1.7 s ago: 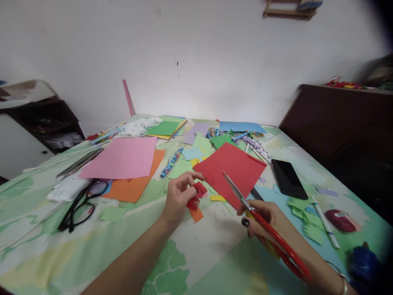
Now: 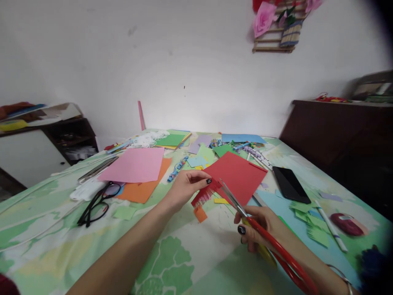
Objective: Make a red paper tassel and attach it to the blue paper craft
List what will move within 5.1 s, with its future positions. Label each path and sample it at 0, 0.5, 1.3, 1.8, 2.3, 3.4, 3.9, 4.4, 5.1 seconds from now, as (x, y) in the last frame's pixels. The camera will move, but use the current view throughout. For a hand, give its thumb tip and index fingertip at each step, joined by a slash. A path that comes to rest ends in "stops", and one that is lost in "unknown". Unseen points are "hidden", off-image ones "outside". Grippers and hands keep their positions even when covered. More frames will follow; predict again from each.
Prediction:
fringed red paper strip: (206, 193) (206, 198) (205, 203) (205, 204) (205, 201) (207, 196) stops
left hand: (214, 180)/(213, 181) (216, 183)/(213, 187) (218, 183)/(214, 190) (218, 185)/(214, 191) (215, 184)/(215, 188) (216, 184)/(210, 188) stops
right hand: (236, 226)/(238, 228) (234, 236)/(236, 230) (235, 234)/(238, 229) (236, 233)/(237, 227) (234, 230)/(237, 225) (235, 234)/(238, 229) (235, 236)/(238, 231) (233, 240)/(237, 229) (233, 240)/(237, 229)

